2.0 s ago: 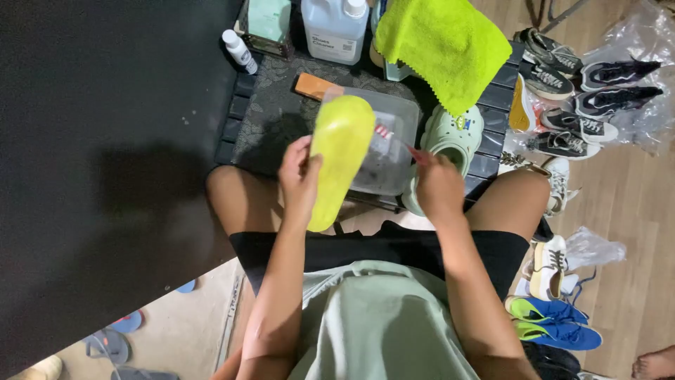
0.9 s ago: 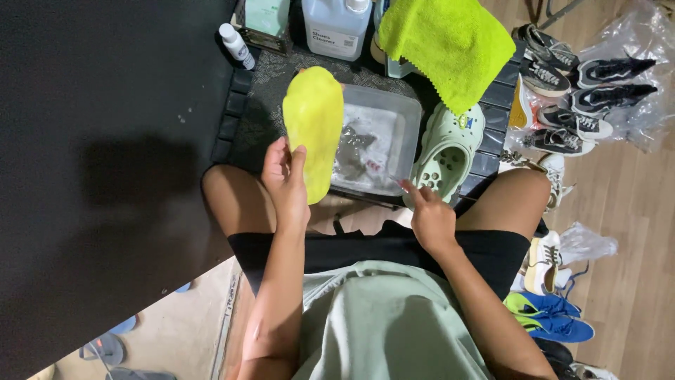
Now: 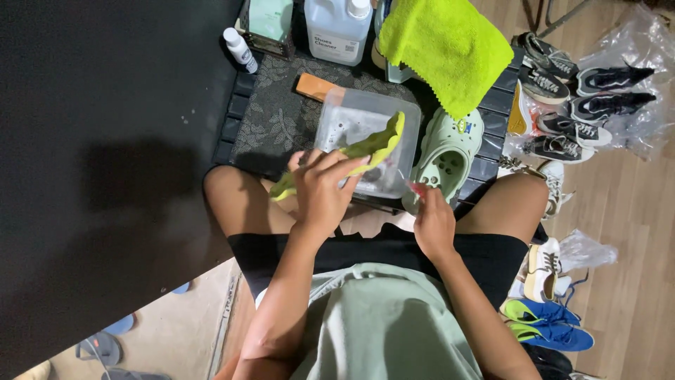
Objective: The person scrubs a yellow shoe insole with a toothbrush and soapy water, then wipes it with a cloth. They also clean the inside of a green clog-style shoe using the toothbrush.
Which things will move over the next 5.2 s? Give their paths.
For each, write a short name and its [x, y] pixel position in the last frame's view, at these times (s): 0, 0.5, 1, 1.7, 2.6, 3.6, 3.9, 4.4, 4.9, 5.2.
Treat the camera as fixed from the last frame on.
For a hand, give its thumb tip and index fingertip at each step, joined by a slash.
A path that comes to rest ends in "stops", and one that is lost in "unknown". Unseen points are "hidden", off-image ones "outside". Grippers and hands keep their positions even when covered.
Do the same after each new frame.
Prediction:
yellow shoe insole: [346, 155] [340, 160] [362, 172] [378, 181] [368, 151] [348, 156] [351, 122] [357, 146] [355, 165] [367, 167]
red and clear toothbrush: [409, 184] [421, 183] [411, 178] [408, 182] [429, 174] [400, 190] [396, 184] [422, 170] [418, 181] [413, 174]
left hand: [362, 171]/[368, 161] [357, 173]/[361, 167] [369, 185]/[380, 178] [376, 184]/[391, 175] [355, 170]/[354, 151] [322, 145]/[324, 130] [338, 152]/[337, 135] [362, 158]/[362, 140] [371, 178]/[383, 165] [376, 185]/[388, 176]
right hand: [423, 200]/[419, 193] [425, 186]/[438, 194] [399, 183]/[427, 176] [391, 187]/[421, 182] [422, 178]/[422, 176] [423, 207]/[407, 190] [418, 202]/[405, 188] [440, 205]/[434, 182] [432, 179]/[463, 174] [417, 175]/[448, 165]

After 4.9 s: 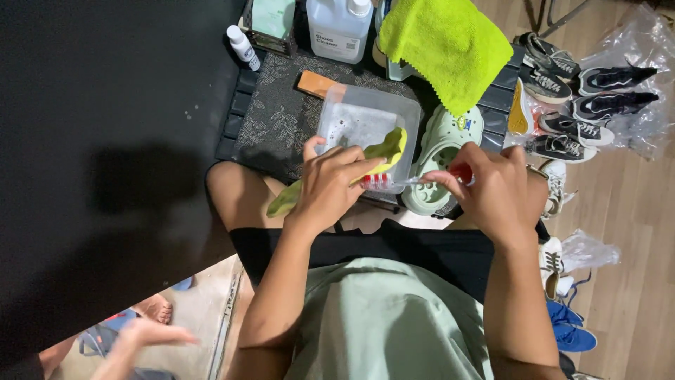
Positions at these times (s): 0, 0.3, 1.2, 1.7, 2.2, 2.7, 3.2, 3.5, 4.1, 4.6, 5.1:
yellow shoe insole: [353, 165] [365, 168] [355, 163] [353, 142] [338, 146] [330, 135] [338, 142] [344, 148] [353, 158] stops
red and clear toothbrush: [415, 180] [409, 174] [451, 154] [375, 164] [394, 187] [407, 187] [440, 165] [423, 179] [413, 174] [443, 166] [435, 164]
left hand: [368, 178]/[380, 164] [373, 184]/[385, 175] [360, 172]/[366, 156] [357, 159]/[347, 140] [370, 162]/[366, 141] [373, 171]/[384, 154] [370, 169]/[382, 149] [373, 176]/[389, 163] [373, 184]/[393, 167] [372, 178]/[390, 169] [367, 175]/[382, 167]
right hand: [428, 178]/[458, 173] [414, 174]/[444, 165] [469, 155]/[486, 166] [387, 174]/[382, 163] [402, 197]/[404, 195] [414, 196]/[415, 192] [455, 173]/[454, 171] [437, 180]/[456, 176] [428, 180]/[434, 173] [458, 170]/[475, 165] [453, 172]/[471, 167]

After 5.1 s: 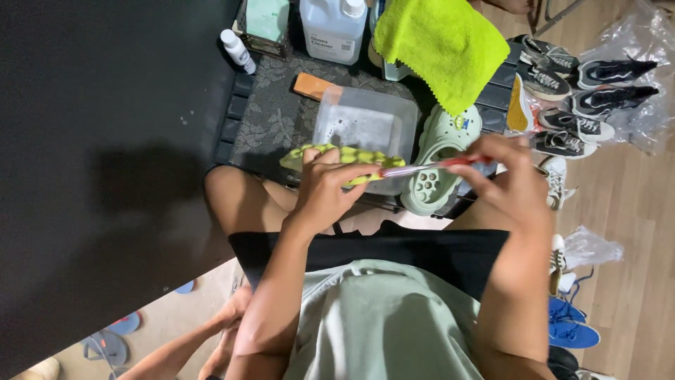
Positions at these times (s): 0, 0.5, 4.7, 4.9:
yellow shoe insole: [346, 157] [341, 153] [347, 140] [344, 135]
red and clear toothbrush: [432, 165] [440, 155] hidden [525, 259]
left hand: [365, 177]/[379, 168] [345, 162]/[344, 144] [351, 168]/[328, 147] [345, 166]/[331, 148]
right hand: [450, 172]/[469, 167] [464, 177]/[463, 176] unknown

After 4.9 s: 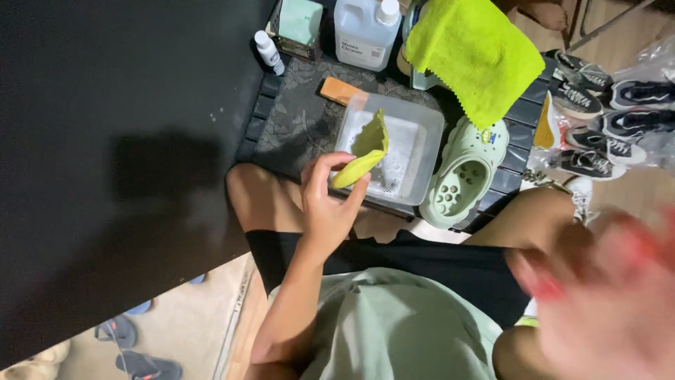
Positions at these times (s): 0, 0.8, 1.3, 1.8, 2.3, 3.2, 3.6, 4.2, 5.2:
yellow shoe insole: [367, 148] [341, 139] [355, 141] [361, 142] [351, 145] [369, 146] [369, 137] [370, 122] [387, 137]
red and clear toothbrush: [548, 285] [404, 169] [410, 200] [424, 182] [432, 184] [427, 181] [440, 176] [395, 168] [408, 197]
left hand: [366, 179]/[353, 160] [374, 179]/[373, 167] [387, 178]/[386, 168] [386, 179]/[389, 172] [384, 178]/[395, 171] [393, 179]/[401, 172] [374, 171]/[374, 166] [357, 172]/[359, 150] [368, 177]/[366, 168]
right hand: [648, 210]/[627, 201] [423, 193]/[416, 172] [422, 218]/[421, 211] [439, 206]/[435, 201] [447, 187]/[454, 185] [447, 181]/[453, 181] [464, 192]/[458, 186] [415, 184]/[406, 173] [430, 210]/[424, 202]

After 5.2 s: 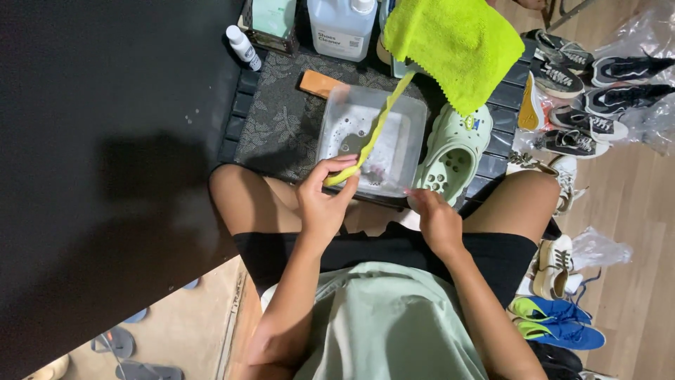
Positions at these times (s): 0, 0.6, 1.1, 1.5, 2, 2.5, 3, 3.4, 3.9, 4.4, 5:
yellow shoe insole: [376, 131] [391, 140] [408, 152] [409, 154] [358, 133] [343, 105] [333, 118] [342, 108] [347, 140] [359, 142] [371, 118]
red and clear toothbrush: [401, 189] [416, 174] [397, 179] [421, 177] [456, 155] [370, 169] [395, 175] [399, 187] [397, 197] [395, 206] [401, 194]
left hand: [358, 173]/[356, 164] [370, 181]/[371, 175] [378, 182]/[386, 176] [378, 185]/[381, 178] [341, 164]/[331, 156] [318, 166]/[307, 140] [307, 159]/[307, 144] [317, 156]/[314, 137] [333, 181]/[328, 159] [346, 176]/[341, 155] [350, 168]/[341, 153]
right hand: [424, 202]/[417, 194] [432, 175]/[437, 170] [420, 178]/[425, 171] [439, 178]/[446, 175] [466, 170]/[468, 165] [384, 179]/[377, 173] [411, 206]/[408, 187] [408, 208]/[413, 196] [406, 219]/[406, 211] [405, 218]/[407, 214] [411, 208]/[416, 206]

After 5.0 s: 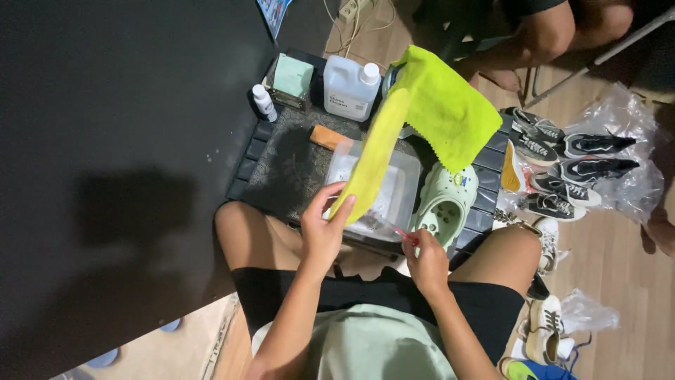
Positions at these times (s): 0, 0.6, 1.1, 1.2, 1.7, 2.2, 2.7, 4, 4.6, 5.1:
yellow shoe insole: [374, 156] [397, 200] [402, 207] [407, 209] [402, 206] [369, 186] [361, 177] [379, 173] [379, 190] [373, 198]
red and clear toothbrush: [397, 229] [404, 231] [418, 227] [407, 228] [404, 225] [456, 203] [385, 214] [405, 223] [395, 242] [415, 223]
left hand: [355, 199]/[347, 185] [365, 229]/[374, 215] [366, 237]/[378, 225] [369, 238]/[381, 226] [364, 235]/[374, 227] [342, 218]/[345, 208] [338, 207]/[331, 186] [354, 203]/[355, 184] [363, 206]/[368, 195] [358, 214]/[367, 206]
right hand: [405, 243]/[410, 241] [416, 234]/[436, 230] [427, 228]/[442, 228] [412, 230]/[428, 227] [412, 224]/[429, 222] [464, 214]/[477, 214] [402, 229]/[397, 226] [420, 240]/[419, 231] [412, 251]/[409, 247] [422, 231]/[440, 226]

